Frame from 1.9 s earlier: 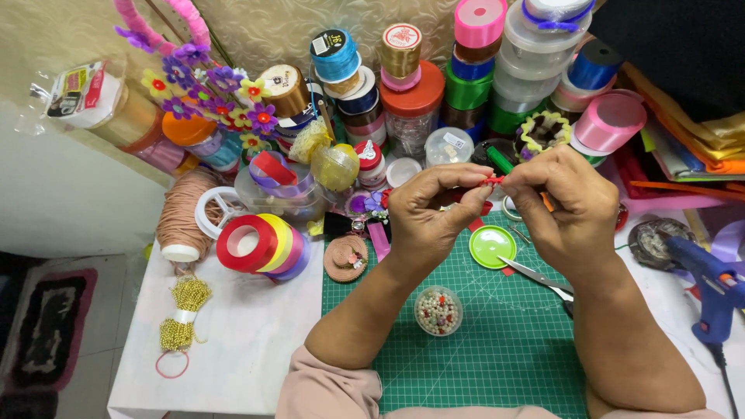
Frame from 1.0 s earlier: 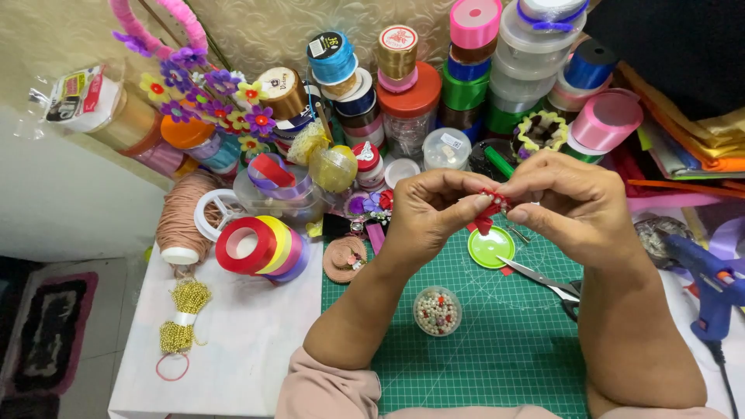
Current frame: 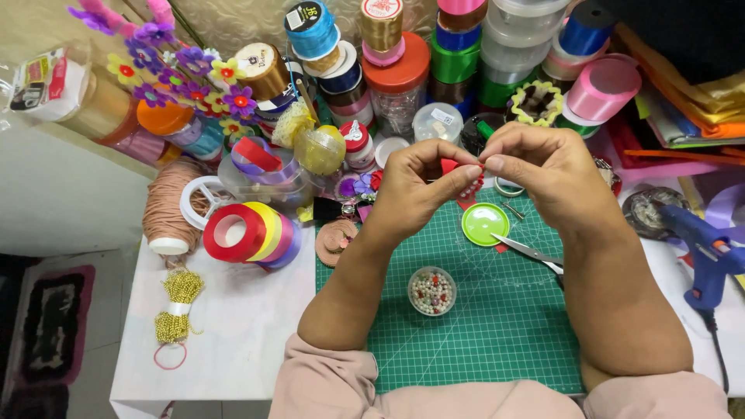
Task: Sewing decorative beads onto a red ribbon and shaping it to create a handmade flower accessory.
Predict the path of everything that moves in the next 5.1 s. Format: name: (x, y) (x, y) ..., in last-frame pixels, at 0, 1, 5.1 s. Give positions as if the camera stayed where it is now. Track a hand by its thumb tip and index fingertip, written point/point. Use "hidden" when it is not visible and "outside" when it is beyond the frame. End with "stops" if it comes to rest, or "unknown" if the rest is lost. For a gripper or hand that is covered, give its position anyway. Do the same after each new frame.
red ribbon bow with pearl beads: (463, 175) (466, 187) (428, 162)
left hand: (478, 173)/(479, 167) (480, 187)/(478, 185) (451, 173)/(445, 150)
right hand: (487, 164)/(485, 160) (506, 129)/(505, 140) (697, 100)/(692, 74)

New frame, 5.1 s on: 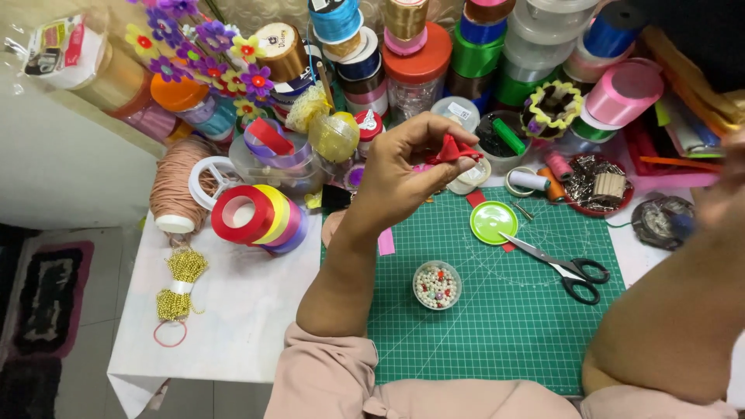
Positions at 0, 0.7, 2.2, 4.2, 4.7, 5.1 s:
red ribbon bow with pearl beads: (454, 151) (463, 158) (466, 170) (431, 162) (427, 166) (433, 151)
left hand: (477, 164)/(473, 140) (486, 157)/(484, 146) (494, 174)/(498, 163) (455, 182)/(457, 164) (450, 189)/(452, 169) (455, 169)/(455, 143)
right hand: (732, 106)/(728, 79) (496, 161)/(496, 149) (503, 160)/(511, 150) unknown

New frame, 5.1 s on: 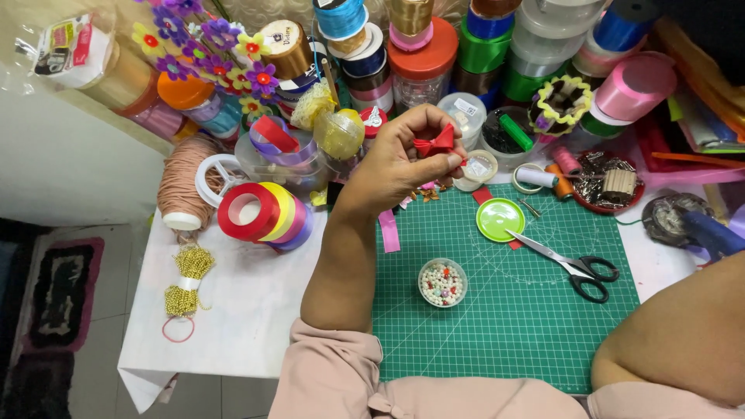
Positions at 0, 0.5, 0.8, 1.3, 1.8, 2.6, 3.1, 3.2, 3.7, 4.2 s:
red ribbon bow with pearl beads: (438, 144) (441, 150) (442, 151) (443, 151) (449, 134) (474, 207) (458, 221) (459, 222) (462, 232) (461, 232)
sewing needle with thread: hidden (476, 169) (475, 171) (475, 171) (528, 139) (511, 210) (480, 237) (478, 238) (501, 228) (510, 232)
left hand: (459, 163)/(460, 137) (463, 164)/(467, 143) (464, 165)/(467, 144) (465, 165)/(468, 144) (462, 147)/(456, 126) (489, 224)/(488, 204) (472, 234)/(471, 215) (473, 236)/(472, 216) (474, 242)/(471, 223) (475, 241)/(470, 226)

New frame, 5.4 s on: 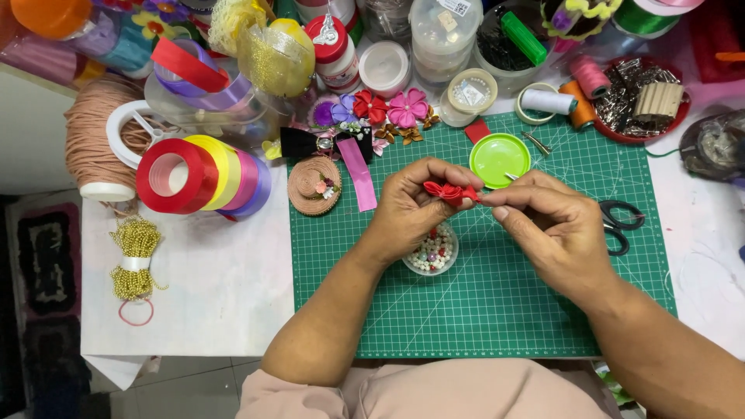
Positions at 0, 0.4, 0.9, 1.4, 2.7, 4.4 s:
red ribbon bow with pearl beads: (452, 193) (453, 199) (456, 199) (456, 200) (471, 208) (360, 134)
sewing needle with thread: (481, 200) (482, 202) (483, 205) (483, 205) (498, 199) hidden
left hand: (469, 202)/(466, 184) (472, 204)/(462, 190) (479, 206)/(466, 190) (479, 207)/(465, 191) (471, 223)/(472, 169) (377, 144)/(358, 119)
right hand: (494, 210)/(485, 199) (493, 208)/(485, 199) (489, 209)/(483, 200) (488, 209)/(484, 202) (509, 190)/(505, 192) (664, 74)/(667, 56)

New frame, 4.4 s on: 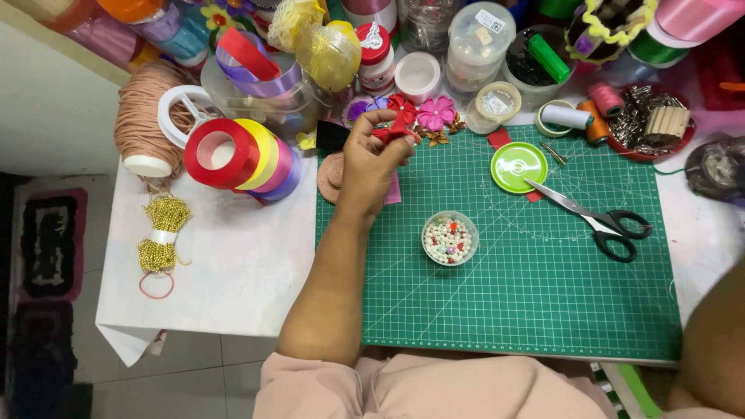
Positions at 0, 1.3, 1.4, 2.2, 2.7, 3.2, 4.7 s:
red ribbon bow with pearl beads: (397, 129) (424, 140) (426, 142) (414, 137) (418, 139) (419, 138) (412, 133)
black-handled scissors: (591, 219) (588, 221) (595, 220) (503, 227) (497, 211) (499, 207) (521, 199)
left hand: (412, 139)/(395, 116) (435, 151)/(438, 138) (436, 155)/(435, 131) (428, 147)/(428, 135) (433, 151)/(433, 132) (434, 148)/(438, 136) (426, 140)/(422, 120)
right hand: (679, 89)/(682, 74) (615, 252)/(623, 231) (618, 255)/(631, 237) (518, 267)/(508, 253) (510, 249)/(503, 241) (511, 238)/(508, 234) (554, 240)/(549, 217)

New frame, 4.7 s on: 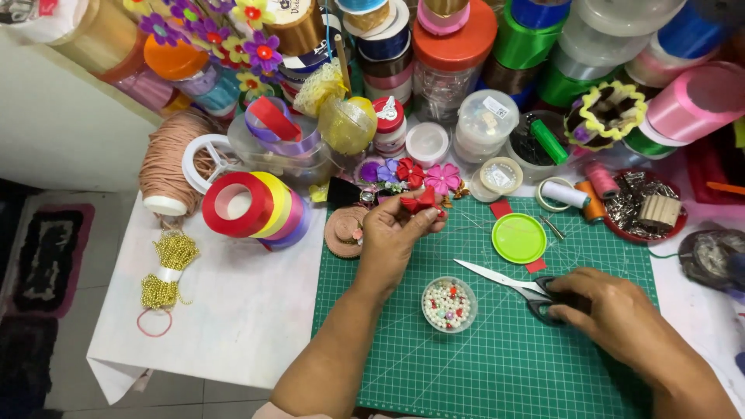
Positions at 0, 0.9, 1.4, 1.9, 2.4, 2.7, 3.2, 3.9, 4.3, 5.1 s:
red ribbon bow with pearl beads: (421, 203) (403, 192) (404, 197) (405, 193) (390, 191) (398, 191) (395, 190) (458, 207) (491, 223) (489, 240)
black-handled scissors: (523, 286) (471, 385) stops
sewing needle with thread: hidden hidden hidden hidden (407, 124) (375, 99) (364, 98) hidden hidden hidden
left hand: (434, 212)/(432, 191) (417, 203)/(402, 182) (412, 221)/(407, 178) (380, 192)/(399, 179) (394, 194)/(385, 187) (396, 197)/(395, 186) (396, 196)/(383, 180) (461, 217)/(455, 195) (494, 236)/(492, 217) (482, 243)/(483, 232)
right hand: (553, 313)/(549, 288) (474, 222)/(474, 219) (478, 202)/(481, 205) (468, 218)/(477, 217) (418, 129)/(412, 125) (391, 95)/(383, 100) (383, 106)/(369, 95) (467, 227)/(466, 201) (497, 233)/(496, 222) (489, 242)/(489, 236)

